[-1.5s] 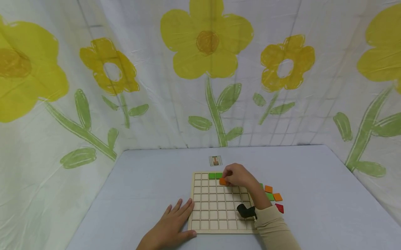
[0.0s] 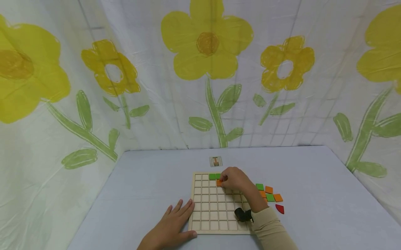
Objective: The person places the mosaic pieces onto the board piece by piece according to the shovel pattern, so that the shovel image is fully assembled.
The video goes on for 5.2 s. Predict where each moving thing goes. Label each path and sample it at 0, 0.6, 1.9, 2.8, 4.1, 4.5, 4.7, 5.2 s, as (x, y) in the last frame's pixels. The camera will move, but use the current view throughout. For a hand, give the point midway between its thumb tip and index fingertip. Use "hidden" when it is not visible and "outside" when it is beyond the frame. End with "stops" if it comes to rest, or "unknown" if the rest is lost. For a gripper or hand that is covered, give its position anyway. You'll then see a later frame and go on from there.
orange square mosaic tile: (269, 190) hidden hidden hidden (267, 185) (266, 185) (265, 184) (260, 185)
right hand: (218, 184) (233, 184) (266, 189) (264, 187) (265, 184) (265, 183) (264, 183) (258, 183)

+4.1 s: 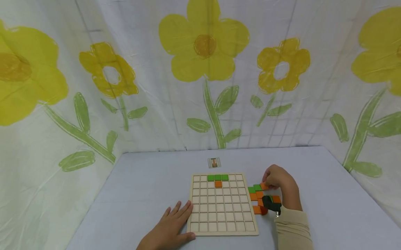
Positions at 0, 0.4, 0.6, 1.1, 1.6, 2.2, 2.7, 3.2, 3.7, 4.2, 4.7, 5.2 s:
orange square mosaic tile: (264, 185) (264, 185) (263, 185) (258, 186) (255, 186) (251, 187) (247, 187) (243, 188) (240, 187) (235, 187) (231, 187) (227, 187)
right hand: (263, 184) (263, 183) (261, 184) (256, 184) (253, 184) (249, 185) (246, 185) (242, 185) (238, 185) (233, 184) (230, 184) (226, 185)

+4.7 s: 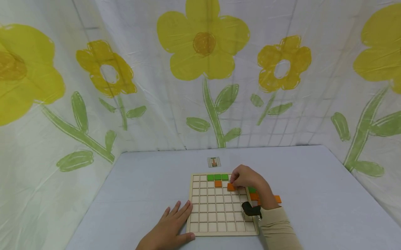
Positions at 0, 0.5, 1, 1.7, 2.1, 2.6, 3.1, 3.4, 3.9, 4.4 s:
orange square mosaic tile: (231, 187) (227, 187) (223, 187) (219, 190) stops
right hand: (230, 185) (226, 185) (222, 185) (217, 187) (216, 190) (216, 190) (221, 187) (234, 187) (269, 197) (276, 201)

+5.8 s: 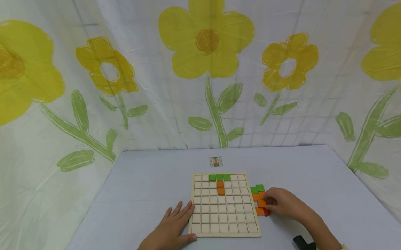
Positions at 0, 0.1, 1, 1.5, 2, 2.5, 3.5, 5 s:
orange square mosaic tile: (263, 203) (261, 203) (251, 203) (250, 204) (249, 204) (247, 203) (240, 203) (223, 201)
right hand: (261, 206) (260, 206) (250, 206) (250, 210) (250, 211) (248, 211) (241, 212) (221, 215)

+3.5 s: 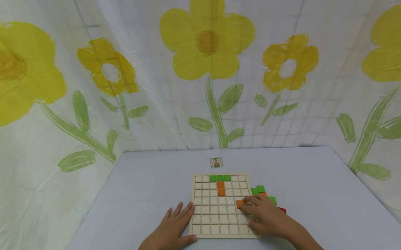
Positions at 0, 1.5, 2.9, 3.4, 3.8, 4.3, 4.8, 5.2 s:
orange square mosaic tile: (240, 204) (223, 202) stops
right hand: (242, 213) (221, 216) (221, 217) (226, 228) (234, 235) (256, 218) stops

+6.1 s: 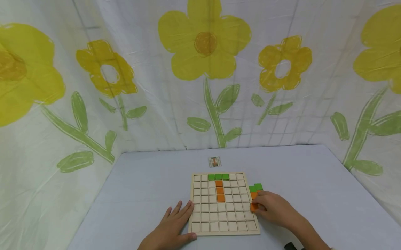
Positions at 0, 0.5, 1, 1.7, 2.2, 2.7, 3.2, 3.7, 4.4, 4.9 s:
orange square mosaic tile: (254, 207) (251, 210) (240, 211) (231, 213) (221, 212) (213, 208) stops
right hand: (251, 210) (249, 213) (237, 214) (227, 216) (218, 215) (211, 213) (211, 211) (230, 212) (262, 202) (263, 205)

